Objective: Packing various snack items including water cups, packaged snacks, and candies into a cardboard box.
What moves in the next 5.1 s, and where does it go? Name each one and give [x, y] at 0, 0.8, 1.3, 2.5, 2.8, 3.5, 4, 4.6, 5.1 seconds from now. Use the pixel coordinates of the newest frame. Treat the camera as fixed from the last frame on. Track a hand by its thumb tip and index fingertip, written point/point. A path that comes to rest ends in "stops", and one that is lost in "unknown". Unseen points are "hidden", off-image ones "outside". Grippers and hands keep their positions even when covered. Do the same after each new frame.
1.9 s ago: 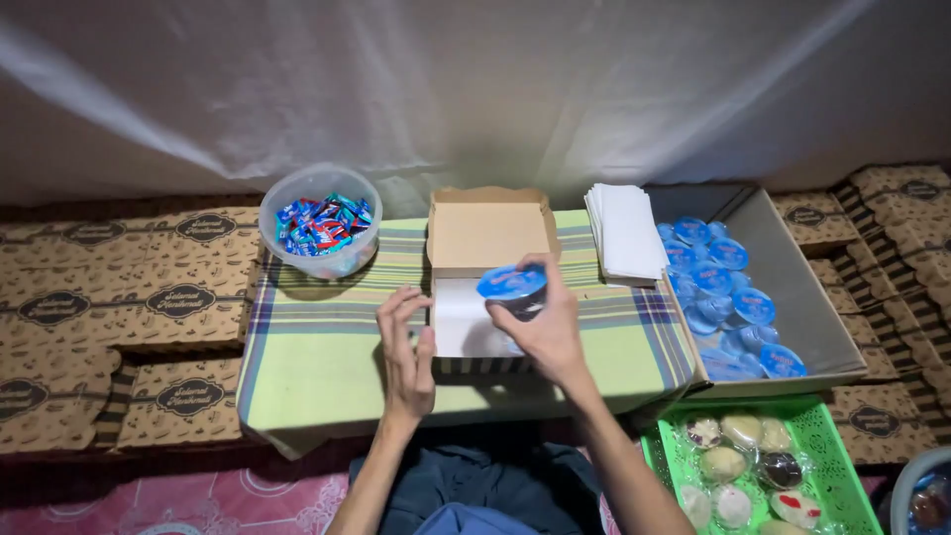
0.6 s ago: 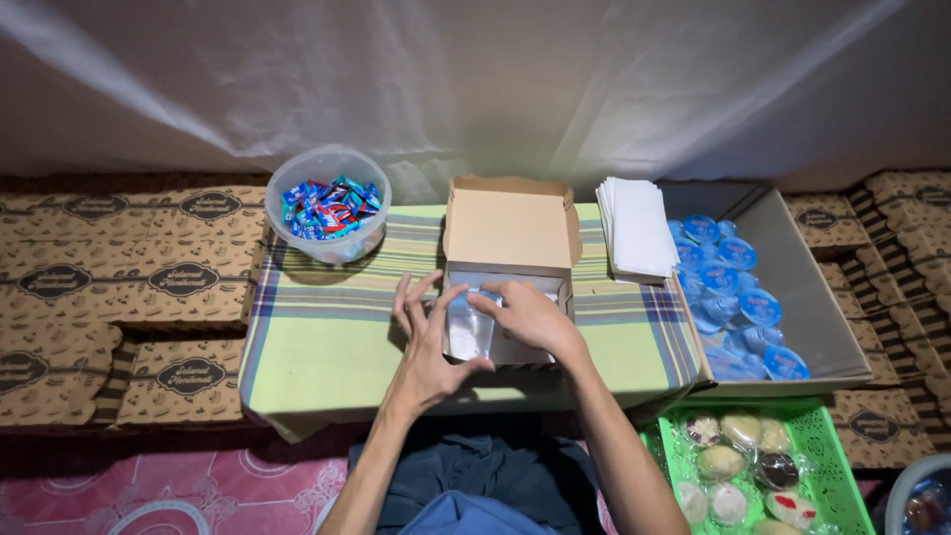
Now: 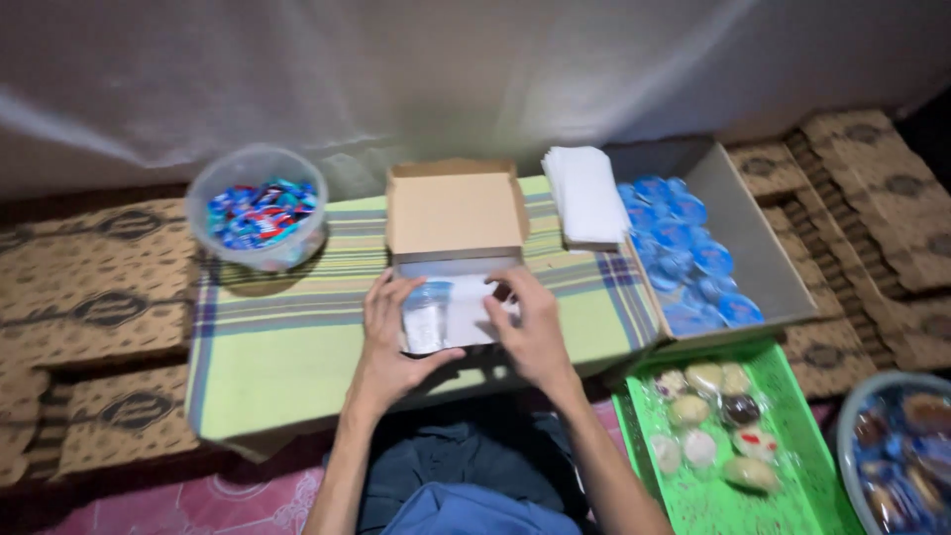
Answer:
pale yellow pastry in clear wrap: [703, 377] [708, 376] [722, 380] [514, 301] [483, 326] [484, 330] [497, 328] stops
left hand: [466, 360]/[425, 280] [459, 355]/[421, 279] [458, 355]/[420, 280] [469, 359]/[426, 283] [467, 358]/[423, 278] [488, 347]/[481, 320] [490, 347]/[482, 321] [491, 344]/[475, 318] [488, 347]/[474, 316]
right hand: [485, 300]/[485, 282] [699, 418]/[705, 367] [706, 391]/[732, 372] [510, 328]/[505, 270] [510, 334]/[480, 311] [518, 329]/[482, 299] [568, 335]/[553, 320] [552, 436]/[545, 449] [625, 412]/[629, 421]

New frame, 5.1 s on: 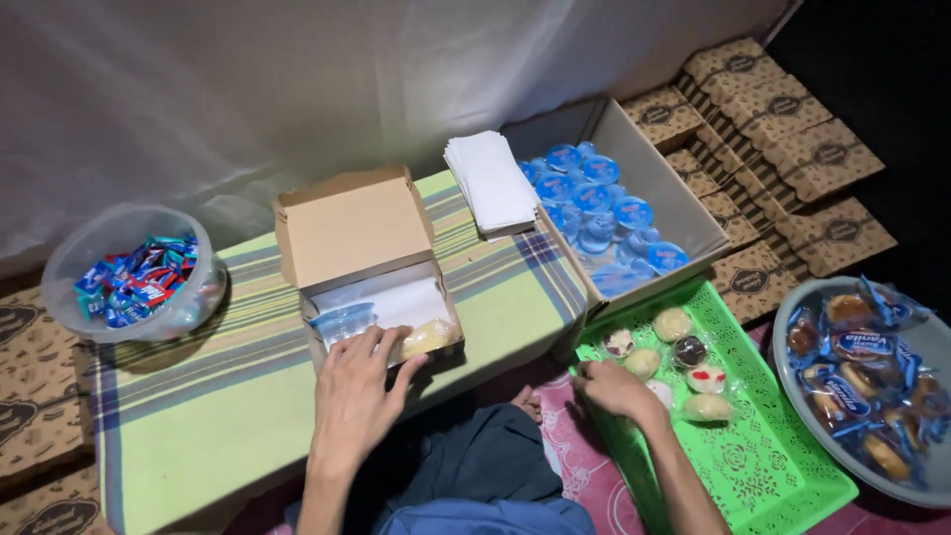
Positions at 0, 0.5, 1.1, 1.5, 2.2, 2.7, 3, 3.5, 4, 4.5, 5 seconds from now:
bun in blue Susu Vanila wrapper: [835, 394] [835, 394] [838, 376] [840, 384] [836, 313] [674, 262] [560, 263] [403, 290] [408, 290] [401, 303] [397, 308]
right hand: [578, 380]/[584, 387] [666, 341]/[659, 332] [845, 383]/[860, 367] [825, 388]/[851, 397] [812, 313]/[868, 297] [678, 265]/[698, 246] [570, 259]/[578, 232] [412, 298]/[409, 256] [414, 306]/[413, 270] [408, 313]/[395, 291] [411, 302]/[398, 286]

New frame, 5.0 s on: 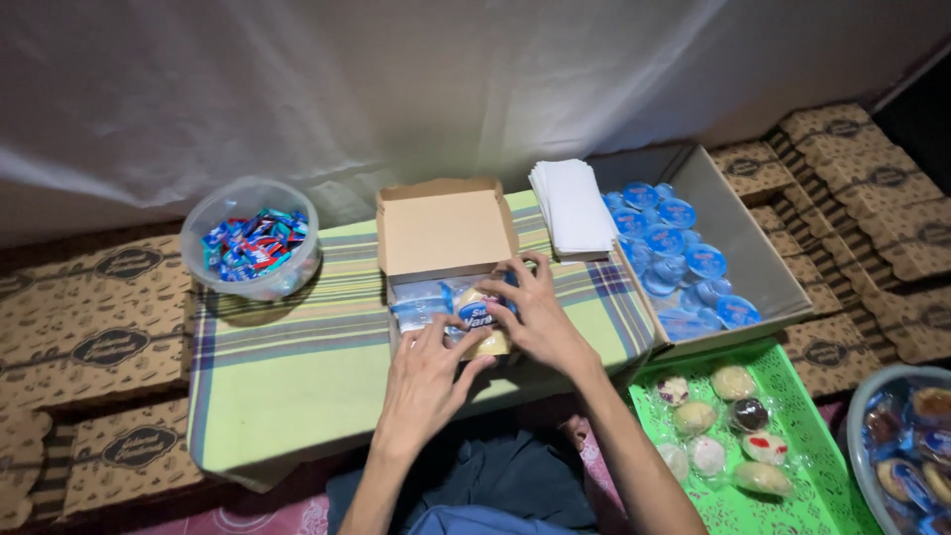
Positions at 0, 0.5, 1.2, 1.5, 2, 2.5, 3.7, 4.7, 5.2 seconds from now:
left hand: [490, 358]/[484, 331] [455, 297]/[434, 302] [459, 305]/[437, 280] [431, 323]/[428, 286] [424, 340]/[432, 317] stops
right hand: [489, 306]/[479, 290] [497, 346]/[477, 294] [498, 344]/[483, 294] [514, 341]/[497, 280] [667, 271]/[659, 260] [668, 304]/[666, 299] [685, 278]/[679, 269] [682, 278]/[673, 272] [735, 277]/[728, 287]

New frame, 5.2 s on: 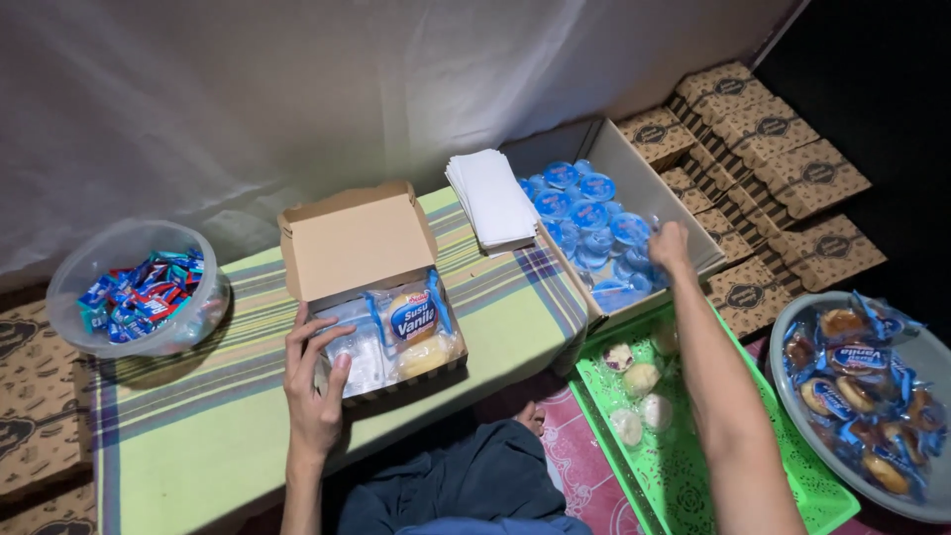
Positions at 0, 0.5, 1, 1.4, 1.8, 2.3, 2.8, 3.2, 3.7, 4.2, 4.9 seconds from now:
thin clear plastic straw: [655, 224] [660, 212] [526, 234] [376, 270] [347, 298] [348, 309] hidden hidden hidden hidden hidden
left hand: [348, 360]/[355, 336] [350, 358]/[357, 336] [351, 359]/[352, 335] [344, 358]/[334, 323] [340, 356]/[315, 310] [338, 357]/[340, 321] [335, 355]/[337, 319] [334, 354]/[336, 319] [336, 354]/[331, 324] [281, 309]/[252, 280] [291, 329]/[269, 279]
right hand: [656, 238]/[651, 248] [678, 197]/[655, 206] [525, 231]/[538, 222] [389, 284]/[377, 270] [376, 298]/[365, 305] [389, 308]/[365, 306] [389, 306]/[362, 298] [401, 290]/[391, 291] [429, 275]/[433, 239] [423, 260]/[428, 237] [447, 271]/[439, 243]

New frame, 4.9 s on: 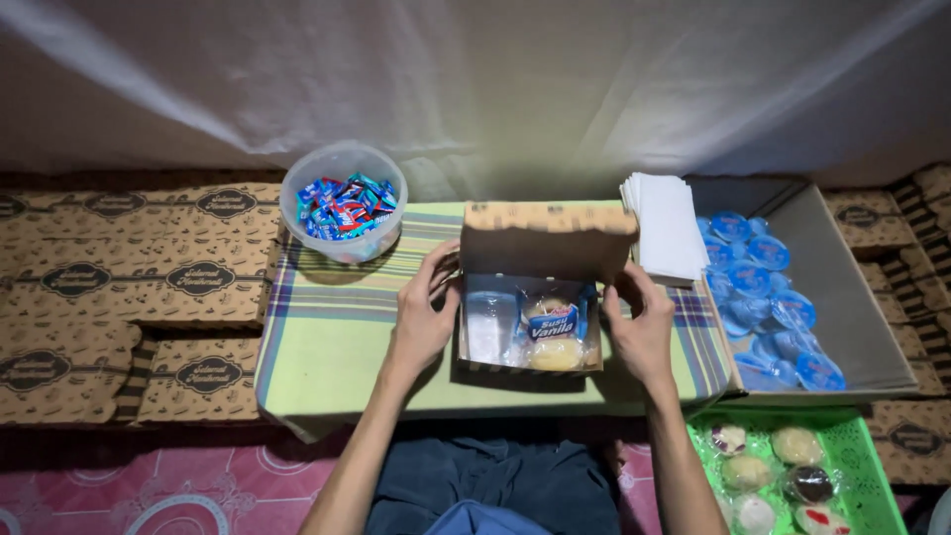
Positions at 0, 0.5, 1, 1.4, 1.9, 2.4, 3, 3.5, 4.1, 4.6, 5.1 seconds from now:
brown cardboard snack box with hinged lid: [535, 290] [529, 280] stops
teal and blue Relaxa candy: hidden hidden hidden hidden [351, 183] [443, 231] [507, 298] [504, 295] [515, 308] [510, 312] [507, 309]
left hand: [458, 287]/[459, 238] [463, 256]/[456, 234] [363, 225]/[366, 212] [362, 235]/[360, 227] [362, 202]/[359, 182] [445, 240]/[442, 220] [517, 307]/[528, 297] [511, 307]/[519, 272] [502, 325]/[520, 311] [491, 317]/[499, 308] [502, 325]/[495, 305]
right hand: [607, 289]/[609, 260] [600, 262]/[595, 252] [600, 268]/[580, 248] [600, 264]/[578, 268] [601, 260]/[587, 271] [602, 262]/[588, 273] [600, 261]/[584, 265] [602, 263]/[584, 265] [600, 263]/[582, 265] [593, 265]/[580, 266] [591, 268]/[579, 266]

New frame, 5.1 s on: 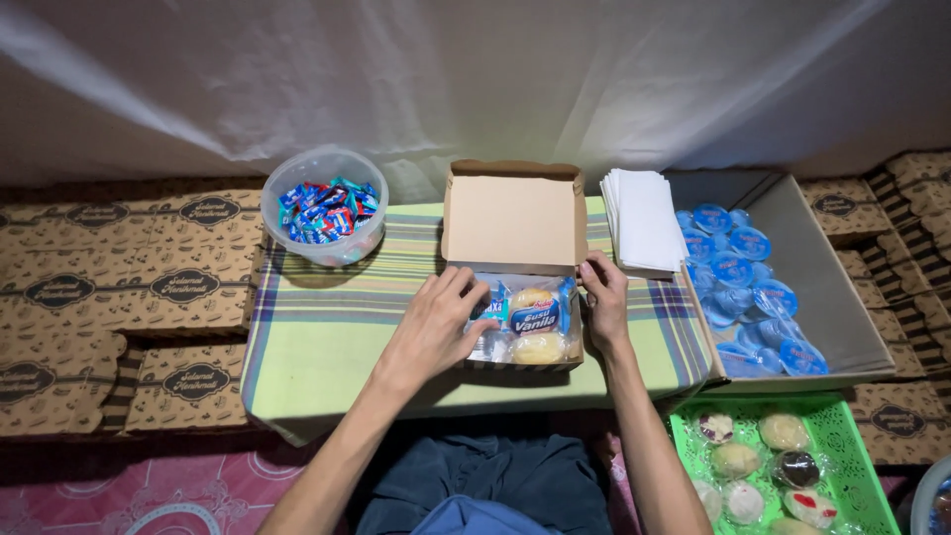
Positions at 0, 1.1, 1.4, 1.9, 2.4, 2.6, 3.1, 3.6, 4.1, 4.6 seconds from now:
brown cardboard snack box with hinged lid: [514, 269] [514, 269] [517, 268] [515, 268] [516, 270] [516, 270] [513, 268] [518, 294] [517, 315] [515, 312]
teal and blue Relaxa candy: [495, 305] [505, 326] [505, 330] [506, 329] [504, 330] [503, 335] [503, 335] [503, 335] hidden hidden
left hand: [490, 321]/[482, 301] [505, 327]/[501, 322] [502, 328]/[499, 324] [508, 321]/[507, 318] [503, 328]/[506, 317] [494, 293]/[497, 276] [437, 250]/[423, 216] [434, 282]/[440, 246] [434, 345]/[443, 287] [445, 375]/[446, 334]
right hand: [578, 260]/[566, 258] [575, 263]/[567, 264] [579, 260]/[570, 262] [577, 260]/[569, 264] [577, 261]/[569, 263] [580, 259]/[568, 260] [588, 270]/[572, 244] [592, 278]/[569, 258] [583, 342]/[596, 289] [570, 377]/[594, 325]

